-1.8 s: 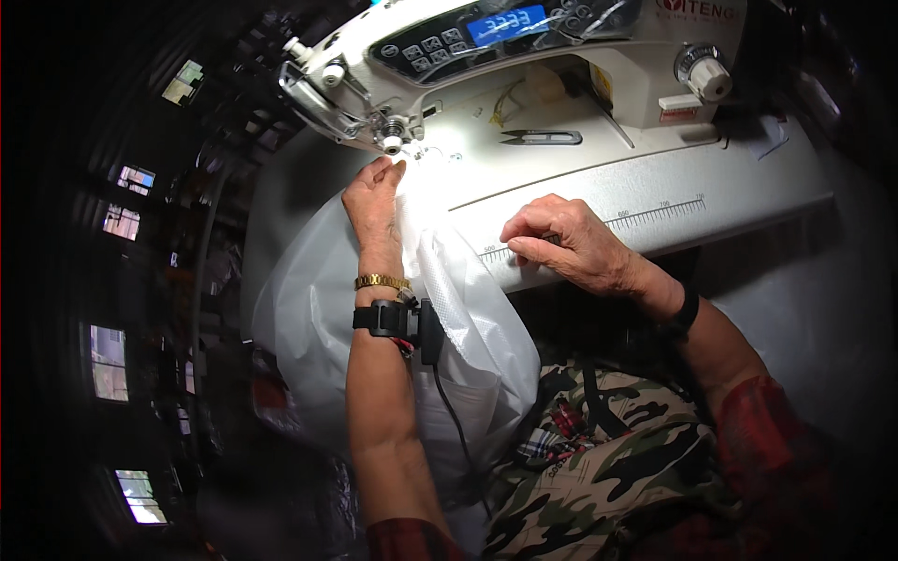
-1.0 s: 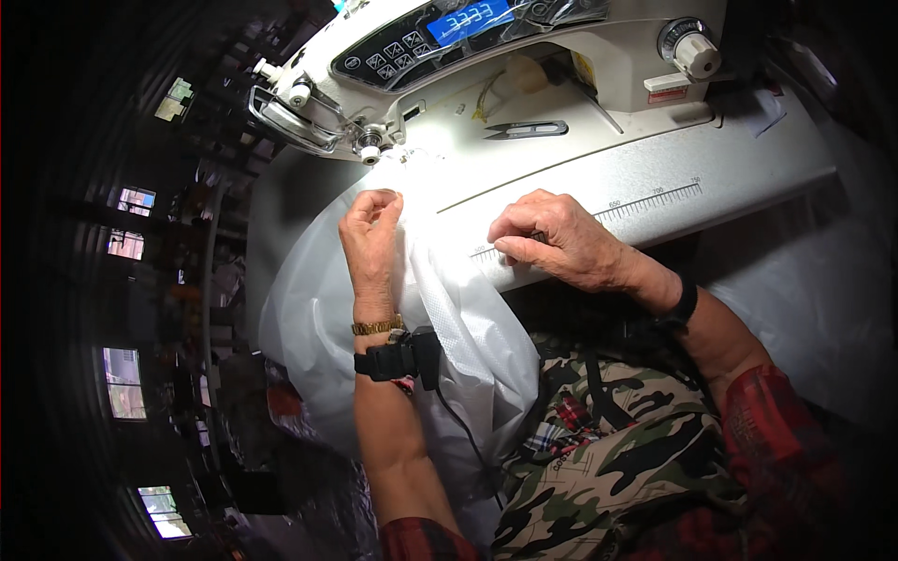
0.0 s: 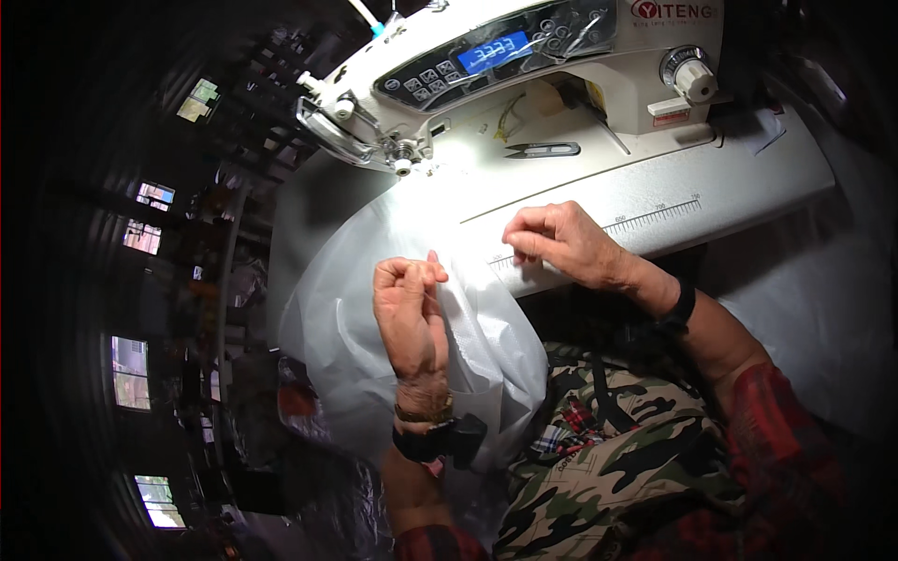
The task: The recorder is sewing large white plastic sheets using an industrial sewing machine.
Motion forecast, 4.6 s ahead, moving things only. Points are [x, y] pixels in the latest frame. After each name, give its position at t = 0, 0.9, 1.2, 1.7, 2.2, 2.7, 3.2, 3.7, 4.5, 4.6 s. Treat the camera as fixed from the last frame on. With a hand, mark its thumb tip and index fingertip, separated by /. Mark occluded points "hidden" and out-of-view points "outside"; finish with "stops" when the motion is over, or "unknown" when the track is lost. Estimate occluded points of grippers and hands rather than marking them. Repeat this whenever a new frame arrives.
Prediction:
white sewing thread: [428, 261] [531, 261] [500, 257] [453, 277] [476, 276] [482, 274] [487, 272] [492, 271] [500, 250] [501, 251]
left hand: [416, 267]/[411, 270] [513, 269]/[520, 255] [483, 275]/[479, 276] [447, 298]/[437, 295] [458, 297]/[446, 290] [426, 347]/[435, 330] [447, 320]/[445, 306] [486, 279]/[483, 277] [493, 257]/[490, 260] [494, 256]/[491, 259]
right hand: [513, 241]/[509, 247] [540, 267]/[543, 276] [518, 254]/[519, 254] [465, 289]/[449, 263] [527, 224]/[519, 224] [588, 196]/[576, 196] [560, 218]/[550, 210] [500, 286]/[484, 267] [539, 208]/[534, 201] [531, 222]/[521, 209]

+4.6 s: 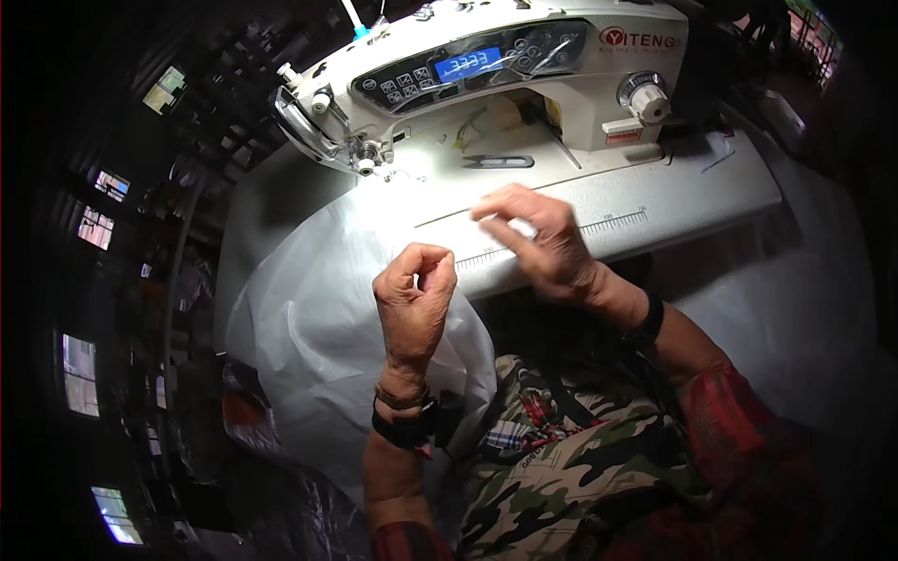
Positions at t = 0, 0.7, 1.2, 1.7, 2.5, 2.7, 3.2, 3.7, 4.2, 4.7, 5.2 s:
metal thread snips: [500, 161] [500, 161] [496, 162] [490, 182] [522, 184] [519, 186] [511, 190] [512, 192] [496, 182] [478, 224] [456, 202]
white sewing thread: [455, 254] [438, 268] [380, 284] [390, 290] [401, 292] [400, 291] [391, 289] [388, 316] [423, 259] [447, 254] [428, 235]
left hand: [447, 259]/[444, 262] [434, 277]/[430, 275] [380, 357]/[382, 353] [351, 378]/[371, 373] [365, 372]/[381, 372] [360, 373]/[382, 371] [347, 372]/[376, 370] [366, 375]/[382, 373] [421, 276]/[417, 272] [447, 265]/[448, 263] [419, 242]/[413, 260]
right hand: [485, 226]/[476, 214] [519, 202]/[519, 207] [524, 172]/[514, 153] [521, 185]/[512, 179] [541, 173]/[543, 187] [536, 177]/[542, 189] [514, 205]/[537, 195] [514, 209]/[536, 199] [502, 195]/[513, 205] [447, 246]/[443, 249] [432, 221]/[440, 240]

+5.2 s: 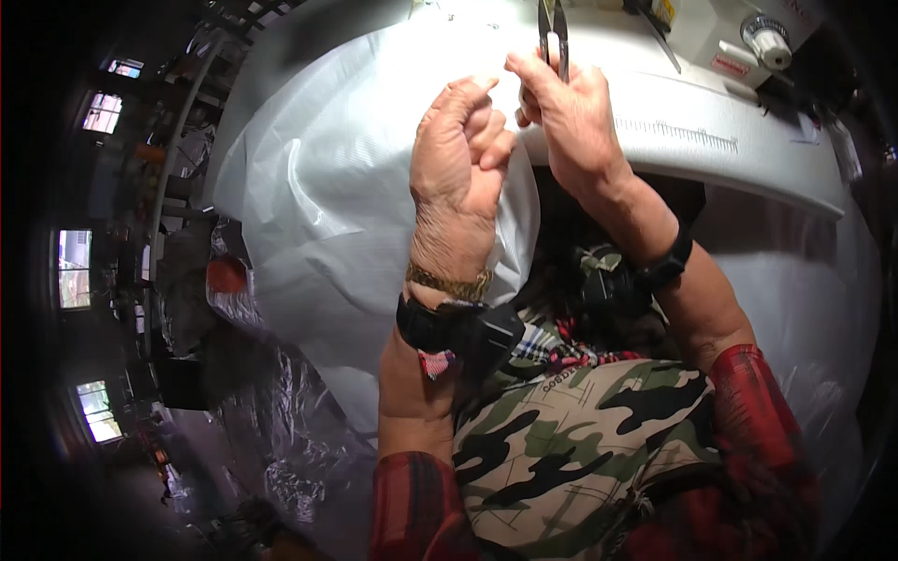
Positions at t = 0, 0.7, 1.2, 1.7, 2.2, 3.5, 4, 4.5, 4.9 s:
metal thread snips: [554, 38] [574, 145] [579, 142] [589, 140] [631, 126] [598, 33] stops
white sewing thread: [500, 72] [518, 99] [560, 112] [570, 121] [575, 127] [386, 136] [364, 147] [337, 139] [346, 112]
left hand: [486, 77]/[473, 95] [505, 102]/[504, 95] [545, 123]/[549, 115] [557, 132]/[561, 126] [565, 135]/[569, 129] [381, 154]/[373, 142] [356, 167]/[350, 151] [324, 159]/[321, 146] [332, 130]/[332, 119]
right hand: [509, 57]/[513, 83] [583, 137]/[537, 141] [587, 158]/[554, 128] [594, 148]/[559, 127] [623, 127]/[585, 128] [646, 34]/outside unknown

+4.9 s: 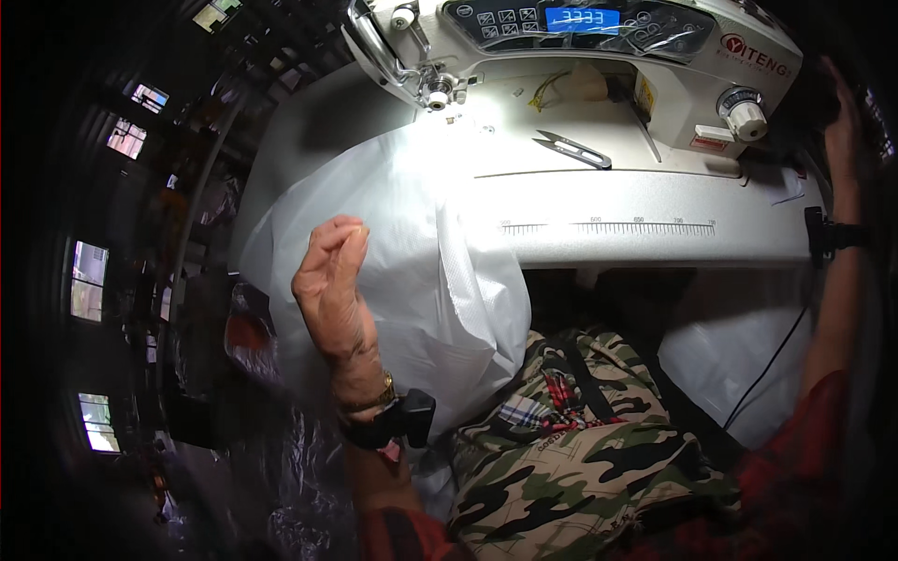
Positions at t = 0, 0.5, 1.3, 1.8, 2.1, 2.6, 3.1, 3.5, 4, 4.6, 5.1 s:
white sewing thread: [368, 224] [399, 141] [443, 122] [451, 126] stops
left hand: [357, 240]/[356, 230] [394, 144]/[396, 144] [437, 124]/[437, 124] [445, 127]/[441, 125] stops
right hand: [837, 93]/[827, 59] [525, 171]/[510, 166] [488, 123]/[491, 116] [489, 131]/[492, 122] [489, 132]/[493, 123] [483, 128]/[484, 120] [484, 129]/[489, 123] [488, 131]/[492, 120] [482, 126]/[489, 116] [478, 123]/[491, 121] [475, 125]/[488, 124]

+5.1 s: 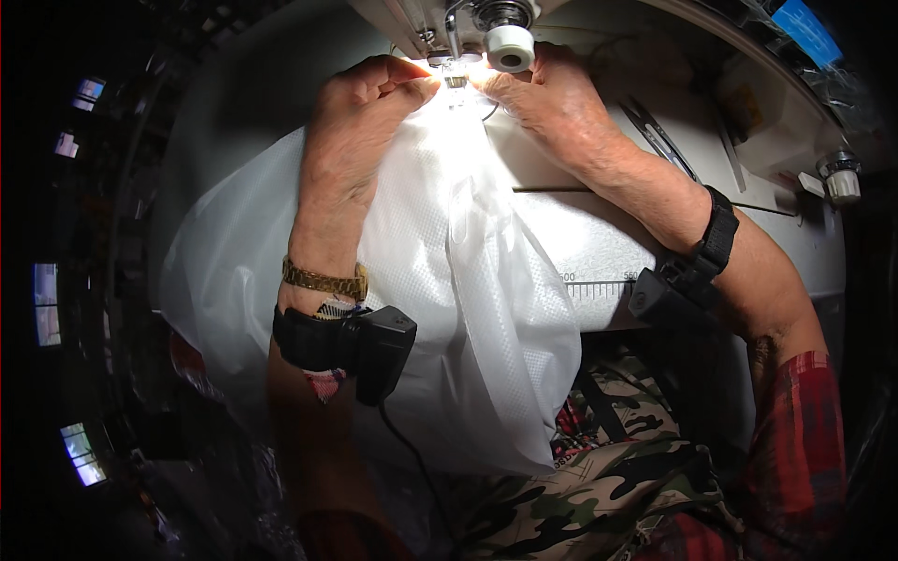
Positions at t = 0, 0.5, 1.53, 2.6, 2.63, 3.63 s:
white sewing thread: [442, 81] [412, 98] [385, 95] stops
left hand: [429, 85]/[428, 85] [406, 96]/[398, 88] [372, 88]/[367, 80] stops
right hand: [473, 84]/[487, 83] [461, 93]/[477, 87] [447, 90]/[453, 83] [452, 89]/[458, 85] [452, 91]/[458, 86] [454, 86]/[453, 72]

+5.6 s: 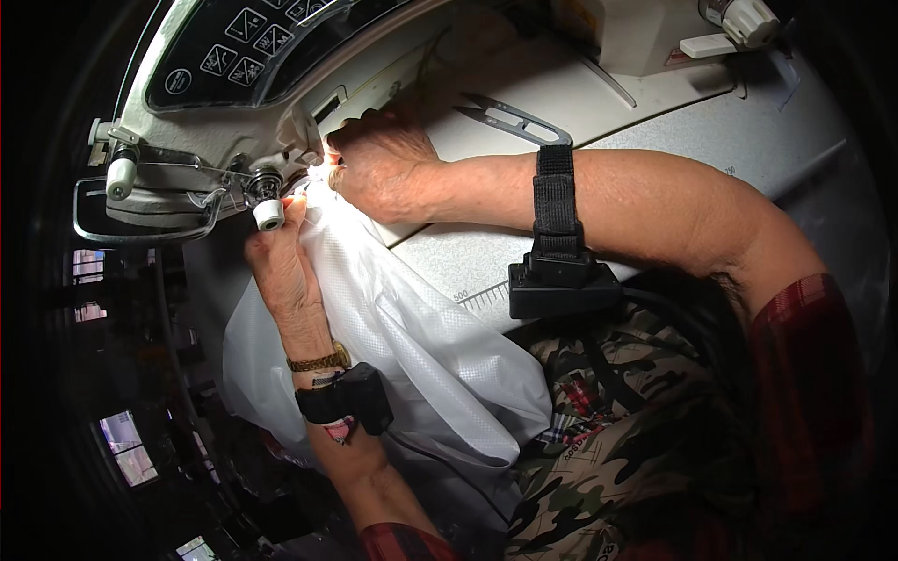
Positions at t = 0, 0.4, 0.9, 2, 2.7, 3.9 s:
left hand: [293, 207]/[288, 201] [292, 204]/[286, 201] [300, 203]/[292, 197] [296, 206]/[288, 200] outside/[408, 551] outside
right hand: [331, 177]/[349, 161] [334, 173]/[352, 159] [333, 168]/[351, 157] [336, 173]/[352, 158] [353, 175]/[361, 156] [361, 172]/[372, 149]

